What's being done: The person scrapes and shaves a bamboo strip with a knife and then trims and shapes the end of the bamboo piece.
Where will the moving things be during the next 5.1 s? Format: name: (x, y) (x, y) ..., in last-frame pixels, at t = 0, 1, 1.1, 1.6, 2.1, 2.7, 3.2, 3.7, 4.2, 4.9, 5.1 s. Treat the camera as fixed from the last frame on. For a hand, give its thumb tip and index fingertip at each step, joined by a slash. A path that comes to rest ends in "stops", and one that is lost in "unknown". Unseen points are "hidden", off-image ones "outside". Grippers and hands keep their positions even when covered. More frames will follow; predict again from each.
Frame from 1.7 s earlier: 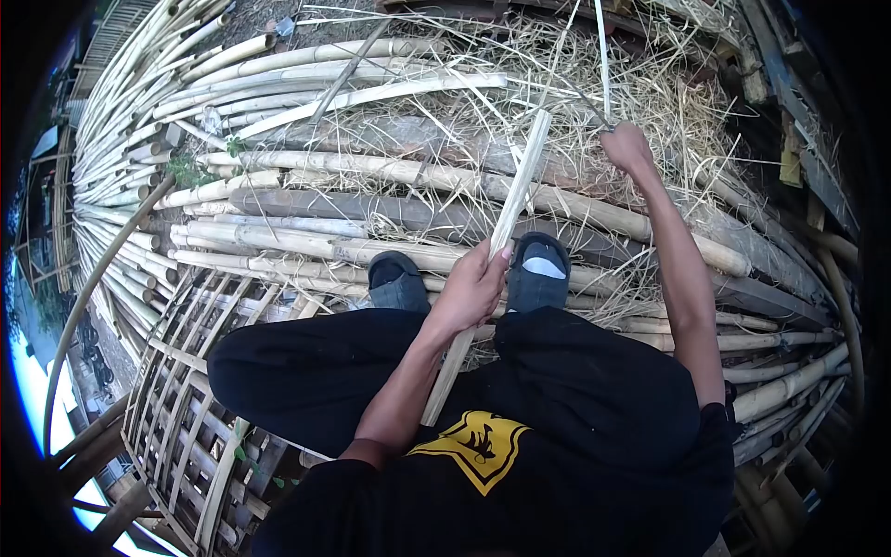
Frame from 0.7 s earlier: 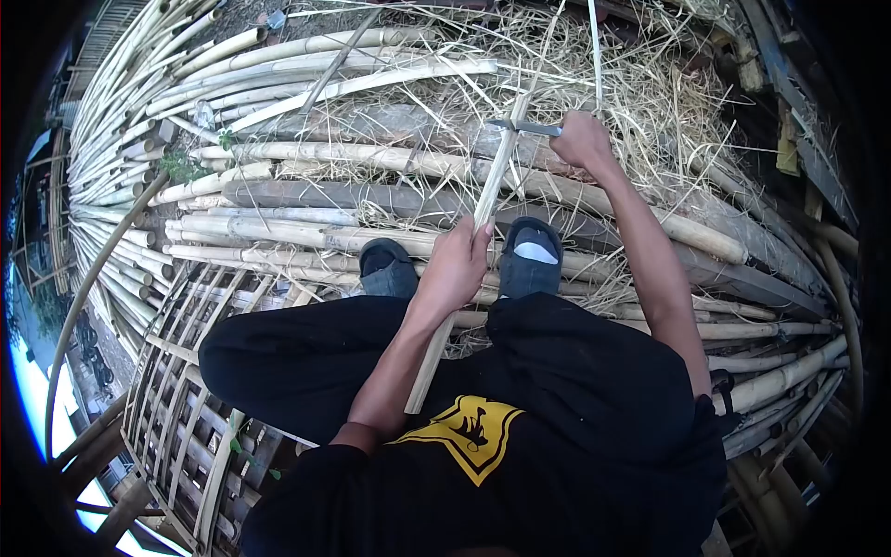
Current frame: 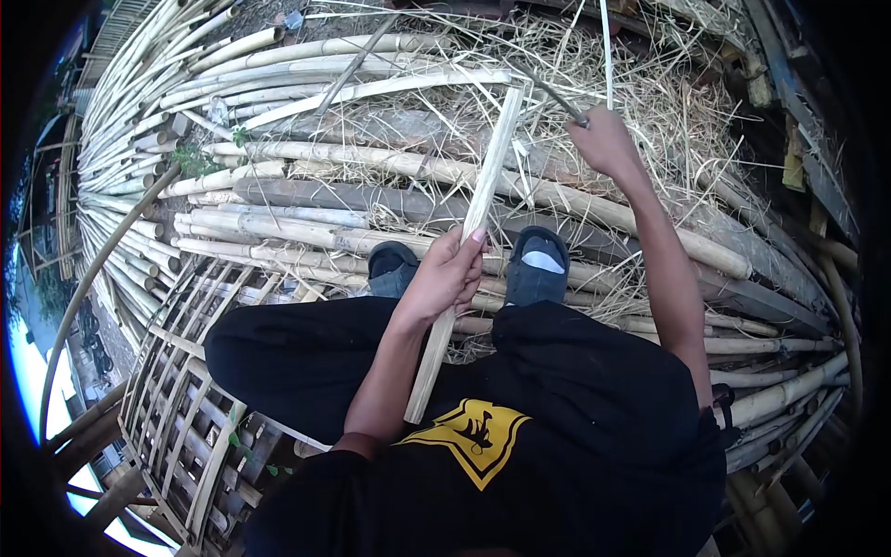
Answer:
flat bamboo strip: (469, 246) (478, 247) (473, 253) (474, 246) (471, 261) (478, 251) (480, 244) (480, 249) (496, 269) (486, 250) (487, 254)
knife with black handle: (571, 111) (524, 164) (520, 165) (529, 175) (647, 112) (522, 180) (644, 115) (530, 164) (634, 105) (537, 164) (555, 131)
left hand: (480, 228)/(483, 251) (485, 231)/(490, 258) (482, 233)/(486, 258) (482, 228)/(487, 256) (477, 254)/(479, 280) (487, 238)/(489, 263) (485, 237)/(487, 262) (484, 232)/(494, 265) (498, 271)/(499, 303) (493, 241)/(493, 273) (496, 241)/(496, 273)
right hand: (571, 127)/(584, 142) (533, 173)/(543, 180) (525, 175)/(533, 178) (539, 179)/(551, 190) (639, 112)/(645, 129) (522, 184)/(534, 197) (629, 116)/(634, 136) (534, 171)/(542, 183) (627, 107)/(629, 123) (539, 167)/(549, 180) (560, 141)/(568, 148)

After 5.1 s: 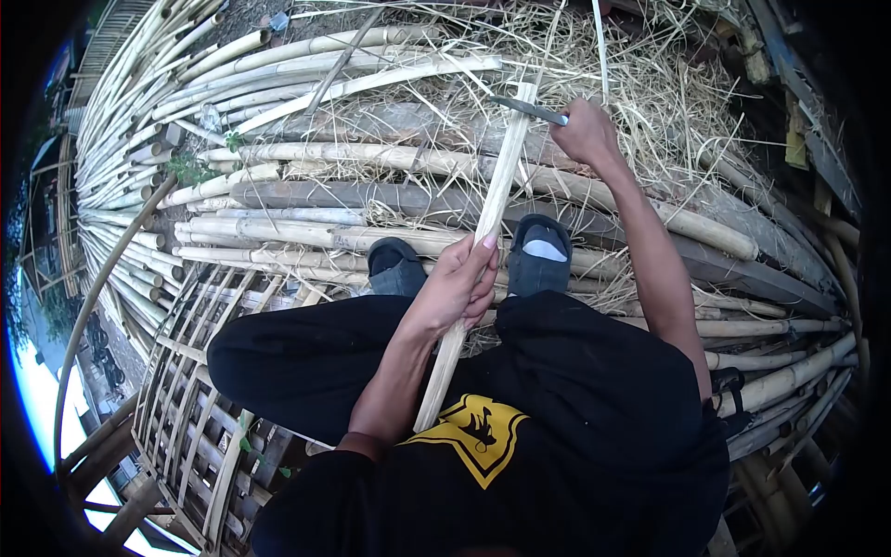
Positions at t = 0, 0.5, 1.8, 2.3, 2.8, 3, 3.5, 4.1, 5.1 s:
flat bamboo strip: (483, 248) (450, 238) (436, 221) (440, 204) (478, 213) (480, 215) (478, 215) (427, 205) (452, 261)
knife with black handle: (548, 116) (620, 110) (590, 167) (585, 120) (507, 171) (504, 181) (514, 165) (507, 127) (550, 141)
left hand: (491, 234)/(493, 266) (453, 208)/(474, 227) (470, 216)/(438, 179) (483, 193)/(456, 191) (507, 193)/(496, 189) (505, 192)/(495, 197) (495, 194)/(486, 199) (456, 178)/(464, 183) (479, 232)/(481, 248)
right hand: (555, 126)/(563, 132) (592, 109)/(604, 131) (555, 209)/(546, 196) (571, 137)/(573, 135) (520, 177)/(537, 183) (516, 190)/(534, 190) (523, 170)/(539, 171) (520, 143)/(526, 161) (558, 156)/(568, 174)

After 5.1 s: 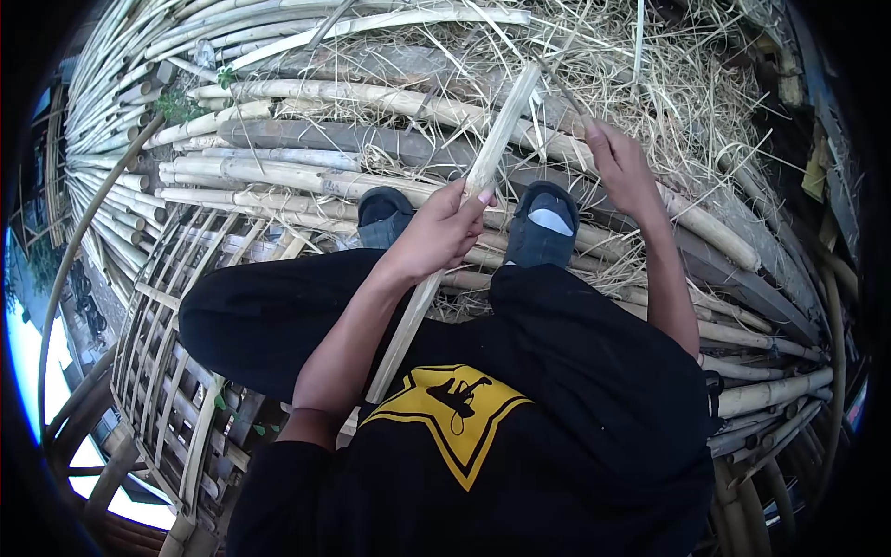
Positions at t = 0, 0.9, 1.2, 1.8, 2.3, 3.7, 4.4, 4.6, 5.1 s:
flat bamboo strip: (457, 223) (456, 219) (446, 217) (440, 229) (443, 229) (454, 245) (444, 224) (444, 224) (441, 244)
knife with black handle: (579, 109) (648, 93) (486, 182) (549, 114) (508, 162) (643, 77) (487, 193) (485, 203) (598, 161)
left hand: (491, 195)/(490, 213) (488, 198)/(469, 207) (478, 194)/(459, 203) (472, 202)/(456, 209) (476, 204)/(460, 212) (484, 225)/(465, 231) (470, 205)/(449, 220) (465, 213)/(450, 222) (454, 241)/(444, 245)
right hand: (587, 126)/(592, 148) (651, 102)/(651, 128) (502, 191)/(518, 192) (557, 131)/(567, 145) (522, 174)/(540, 188) (635, 84)/(633, 105) (498, 206)/(516, 203) (495, 212)/(509, 209) (594, 170)/(586, 192)

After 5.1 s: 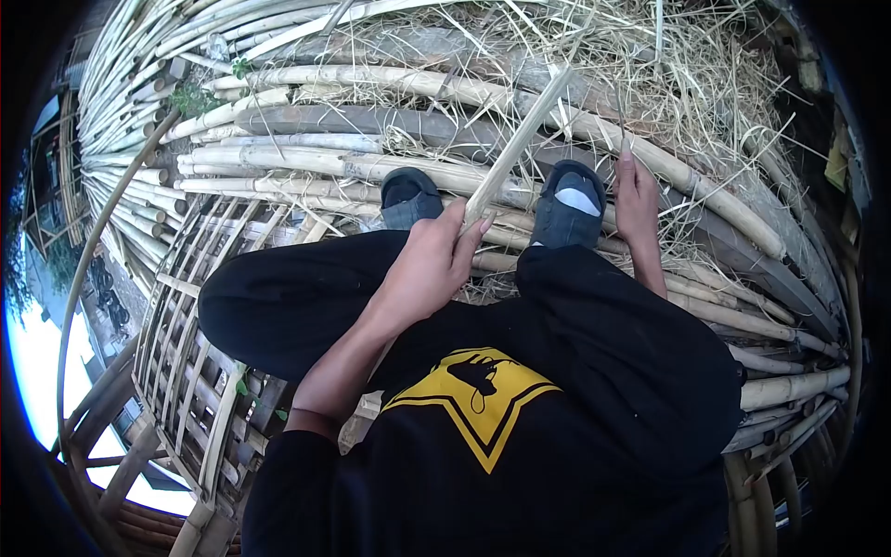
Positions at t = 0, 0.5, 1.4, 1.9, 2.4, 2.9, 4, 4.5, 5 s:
flat bamboo strip: (466, 223) (464, 207) (470, 212) (467, 213) (470, 213) (466, 216) (463, 198) (489, 169) (483, 167)
knife with black handle: (624, 139) (532, 147) (525, 137) (517, 143) (519, 140) (519, 133) (496, 132) (558, 97) (616, 57)
left hand: (480, 220)/(469, 224) (487, 203)/(477, 198) (493, 205)/(473, 211) (489, 204)/(469, 212) (491, 205)/(473, 209) (492, 202)/(472, 208) (491, 203)/(480, 187) (484, 192)/(494, 206) (473, 186)/(473, 214)
right hand: (620, 148)/(612, 171) (548, 161)/(554, 188) (543, 144)/(551, 165) (531, 153)/(542, 170) (537, 149)/(547, 167) (540, 138)/(556, 159) (514, 143)/(528, 173) (567, 115)/(563, 121) (622, 76)/(629, 95)

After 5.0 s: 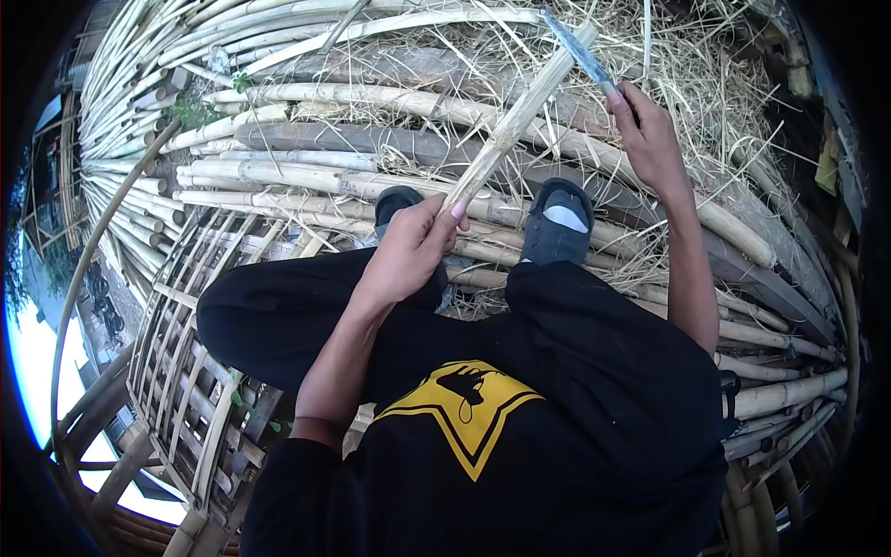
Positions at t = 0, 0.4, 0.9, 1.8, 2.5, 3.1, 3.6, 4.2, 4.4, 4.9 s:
knife with black handle: (600, 77) (548, 111) (559, 105) (581, 83) (570, 88) (575, 72) (562, 65) (526, 107) (518, 113) (514, 101)
right hand: (606, 95)/(613, 113) (576, 114)/(583, 128) (579, 112)/(584, 119) (606, 86)/(612, 109) (586, 102)/(593, 116) (600, 74)/(606, 102) (575, 81)/(585, 105) (545, 107)/(555, 126) (528, 122)/(540, 140) (532, 107)/(545, 136)

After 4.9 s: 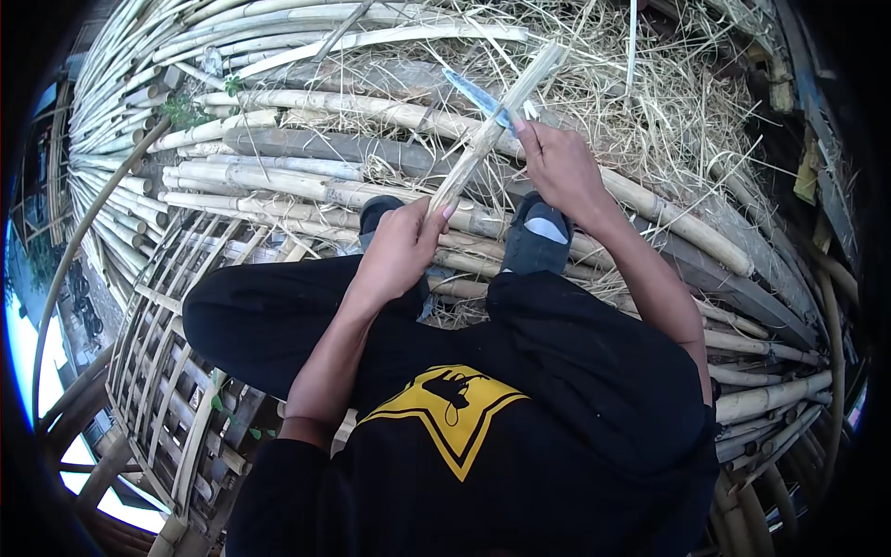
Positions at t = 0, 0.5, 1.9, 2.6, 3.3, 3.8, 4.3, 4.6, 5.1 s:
knife with black handle: (501, 116) (513, 117) (516, 146) (544, 192) (596, 131) (525, 137) (519, 135) (520, 139) (522, 151)
right hand: (519, 121)/(529, 150) (519, 114)/(526, 158) (517, 130)/(529, 177) (545, 153)/(548, 199) (585, 127)/(581, 141) (535, 145)/(536, 154) (528, 142)/(535, 150) (527, 150)/(535, 168) (527, 144)/(531, 186)

